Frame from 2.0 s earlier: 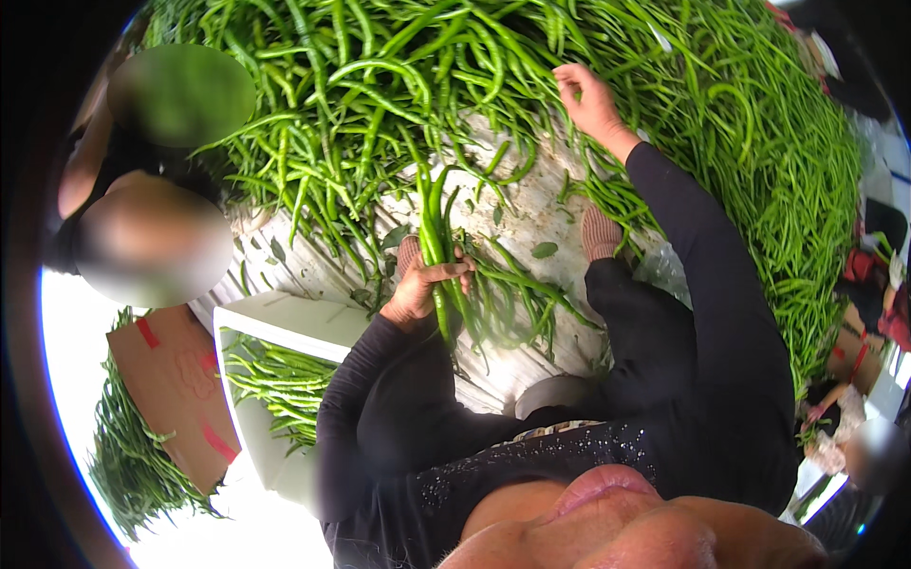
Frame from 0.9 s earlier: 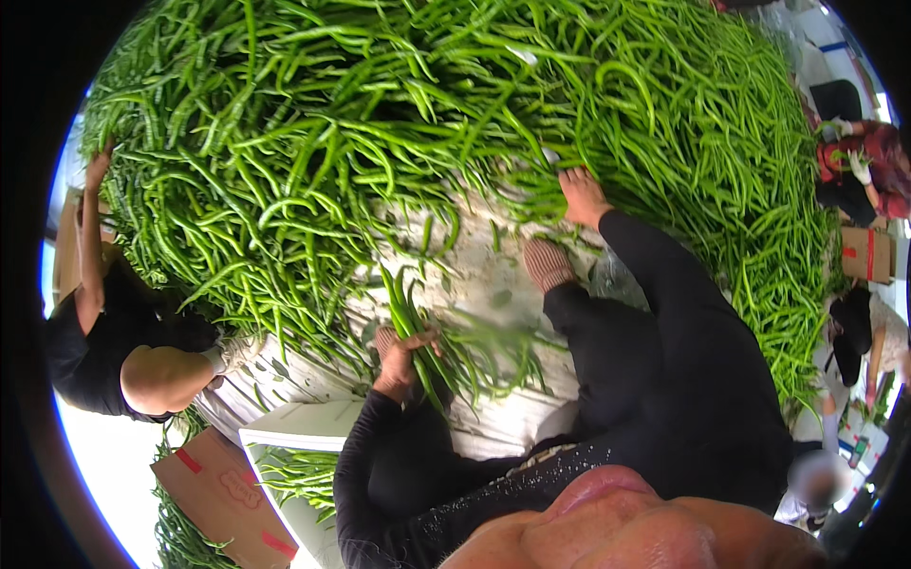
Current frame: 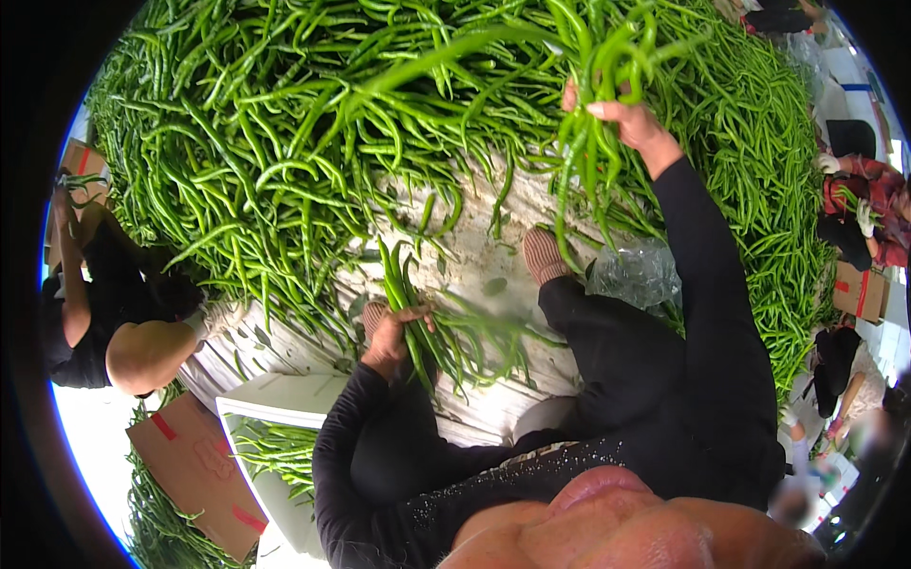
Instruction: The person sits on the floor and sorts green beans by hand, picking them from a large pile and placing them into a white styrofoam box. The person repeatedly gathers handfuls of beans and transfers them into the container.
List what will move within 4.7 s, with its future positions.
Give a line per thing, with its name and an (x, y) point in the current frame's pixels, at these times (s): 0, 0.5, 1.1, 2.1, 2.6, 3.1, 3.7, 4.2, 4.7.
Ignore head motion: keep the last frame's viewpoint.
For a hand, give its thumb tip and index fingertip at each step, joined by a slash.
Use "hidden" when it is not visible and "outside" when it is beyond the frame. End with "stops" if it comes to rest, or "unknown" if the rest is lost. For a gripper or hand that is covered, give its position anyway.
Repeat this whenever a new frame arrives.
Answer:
bunch of long green peppers: (404, 302) (408, 306) (407, 305) (408, 303) (386, 296) (400, 303) (355, 316) (365, 322) (386, 321)
loose handful of green peppers: (595, 92) (574, 155) hidden hidden hidden hidden hidden hidden hidden
long green pepper: hidden hidden hidden hidden (473, 173) (415, 269) (413, 279) (382, 276) (417, 265)
left hand: (422, 311)/(422, 300) (424, 308)/(425, 297) (424, 311)/(425, 301) (426, 305)/(426, 296) (403, 292)/(406, 287) (413, 307)/(425, 270) (373, 313)/(379, 304) (383, 327)/(383, 314) (408, 331)/(408, 318)
right hand: (595, 109)/(571, 85) (584, 140)/(579, 135) (533, 163)/(537, 161) (493, 202)/(497, 202) (472, 183)/(482, 194) (466, 337)/(469, 324) (455, 302)/(469, 304) (444, 275)/(447, 299) (498, 352)/(498, 352)

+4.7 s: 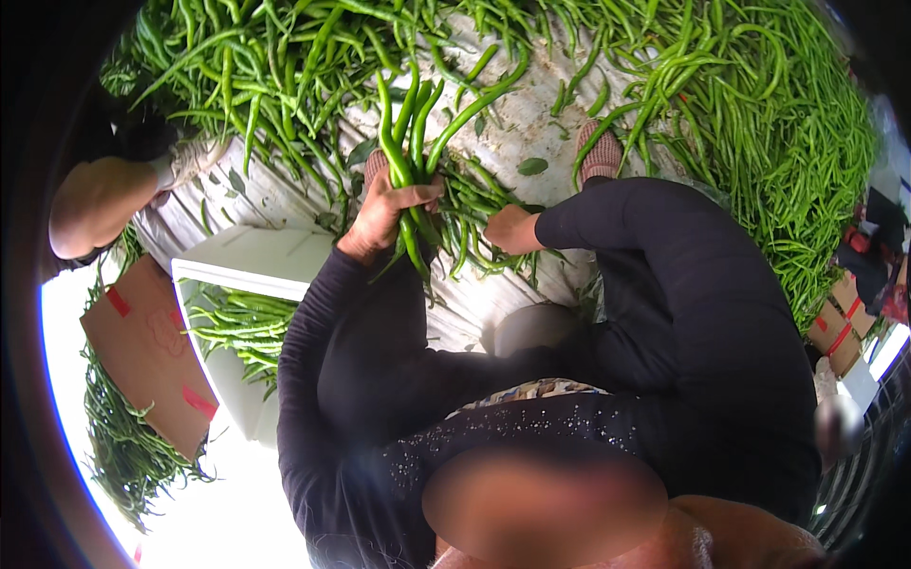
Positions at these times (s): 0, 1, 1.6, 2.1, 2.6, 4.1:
bunch of long green peppers: (407, 174) (466, 163) (483, 148) (486, 160) (498, 150) (470, 162)
left hand: (434, 192)/(435, 176) (490, 175)/(492, 155) (515, 169)/(506, 153) (506, 193)/(504, 169) (523, 182)/(539, 143) (485, 174)/(496, 158)
right hand: (508, 239)/(507, 239) (615, 132)/(603, 123) (542, 176)/(503, 138) (652, 93)/(661, 99) (527, 199)/(528, 181) (625, 145)/(617, 113)

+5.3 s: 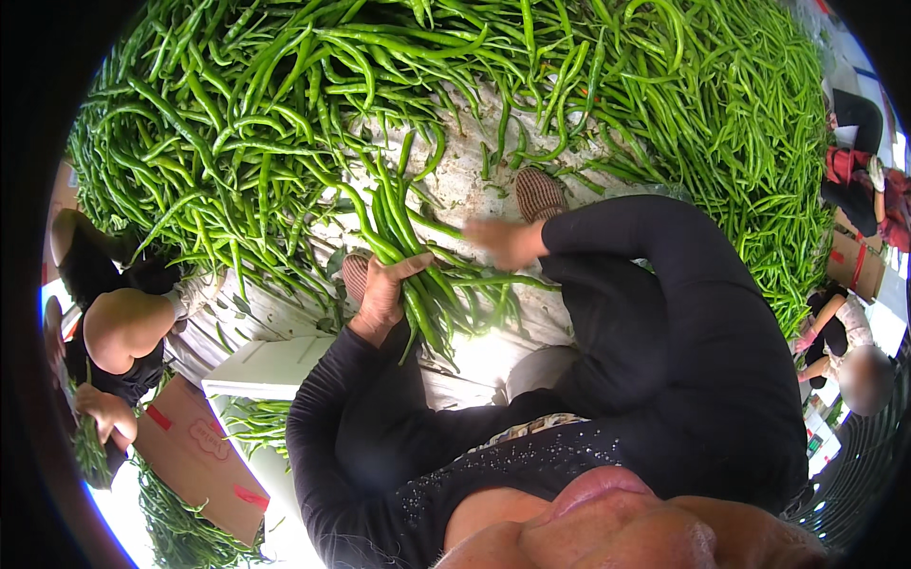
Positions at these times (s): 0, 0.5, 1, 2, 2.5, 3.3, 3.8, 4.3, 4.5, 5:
bunch of long green peppers: (403, 253) (393, 263) (394, 263) (399, 261) (396, 262) (403, 243) (400, 229) (383, 202) (302, 242) (421, 529)
handful of long green peppers: hidden hidden hidden (656, 98) (779, 100) (466, 164) (432, 196) (405, 166) (307, 188) (515, 567)
left hand: (426, 257)/(419, 246) (414, 265)/(409, 257) (414, 265)/(411, 256) (418, 262)/(414, 254) (410, 258)/(405, 248) (411, 232)/(410, 217) (402, 219)/(419, 193) (410, 203)/(401, 158) (349, 255)/(330, 185) (473, 541)/(446, 515)
right hand: (490, 254)/(462, 236) (607, 142)/(605, 122) (665, 121)/(677, 94) (671, 112)/(675, 103) (802, 144)/(800, 132) (494, 214)/(472, 198) (458, 246)/(449, 244) (433, 201)/(424, 164) (375, 269)/(337, 171) (512, 544)/(492, 530)

